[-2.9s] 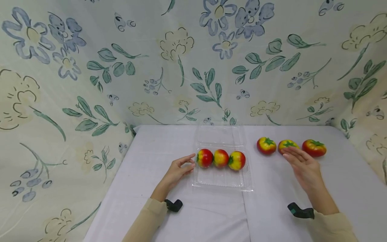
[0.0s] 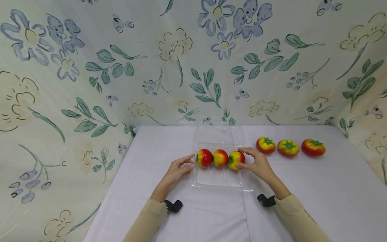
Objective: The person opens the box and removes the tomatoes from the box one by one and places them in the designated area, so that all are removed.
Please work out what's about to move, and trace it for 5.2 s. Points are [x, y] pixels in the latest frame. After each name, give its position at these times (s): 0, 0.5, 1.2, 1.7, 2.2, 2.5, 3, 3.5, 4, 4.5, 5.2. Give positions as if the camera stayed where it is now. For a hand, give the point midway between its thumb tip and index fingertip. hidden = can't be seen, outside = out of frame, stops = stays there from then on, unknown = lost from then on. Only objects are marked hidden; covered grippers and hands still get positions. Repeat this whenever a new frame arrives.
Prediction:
red and yellow toy tomato: [236, 161] [237, 162] [237, 161] [238, 159] [238, 156] [240, 154] [242, 152] [248, 153] [256, 152] [261, 154] [265, 160]
right hand: [241, 157] [240, 160] [240, 160] [241, 157] [243, 155] [245, 153] [249, 151] [257, 150] [266, 150] [273, 152] [275, 157]

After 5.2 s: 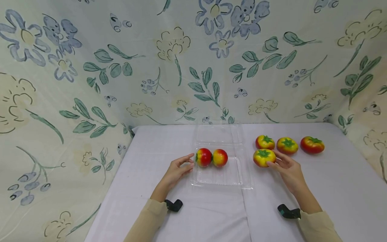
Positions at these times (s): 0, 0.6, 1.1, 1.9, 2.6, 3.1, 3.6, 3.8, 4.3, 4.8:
red and yellow toy tomato: [264, 158] [266, 162] [267, 164] [268, 165] [269, 166] stops
right hand: [275, 155] [275, 160] [275, 162] [275, 163] [278, 164] [280, 162] [278, 157] [276, 156] [265, 155] [252, 157]

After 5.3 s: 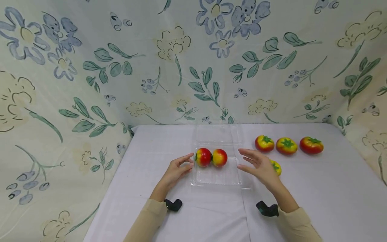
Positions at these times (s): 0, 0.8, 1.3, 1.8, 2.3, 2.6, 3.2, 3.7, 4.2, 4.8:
red and yellow toy tomato: [220, 157] [220, 157] [219, 157] [220, 157] [221, 158] [222, 159] [223, 157] [228, 154] [236, 153] [246, 152]
right hand: [242, 158] [226, 156] [221, 157] [223, 157] [225, 158] [226, 159] [228, 157] [234, 154] [243, 152] [255, 151]

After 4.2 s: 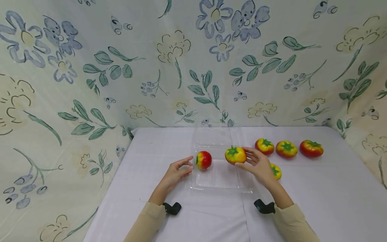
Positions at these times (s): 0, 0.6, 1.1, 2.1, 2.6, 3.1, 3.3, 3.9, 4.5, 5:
red and yellow toy tomato: [236, 156] [246, 155] [259, 155] [281, 155] [287, 158] [291, 162] [292, 163] [293, 166] [293, 168] [294, 169]
right hand: [243, 155] [255, 154] [269, 155] [292, 155] [297, 157] [300, 161] [301, 162] [301, 165] stops

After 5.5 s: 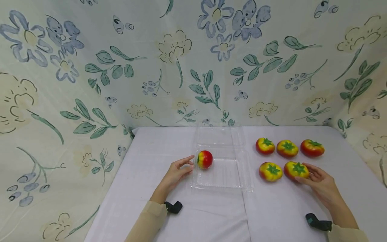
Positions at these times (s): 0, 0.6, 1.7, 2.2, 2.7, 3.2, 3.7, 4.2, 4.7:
right hand: [302, 169] [306, 168] [298, 155] [273, 156] [247, 157] [231, 157] [221, 158] [212, 157] [208, 156]

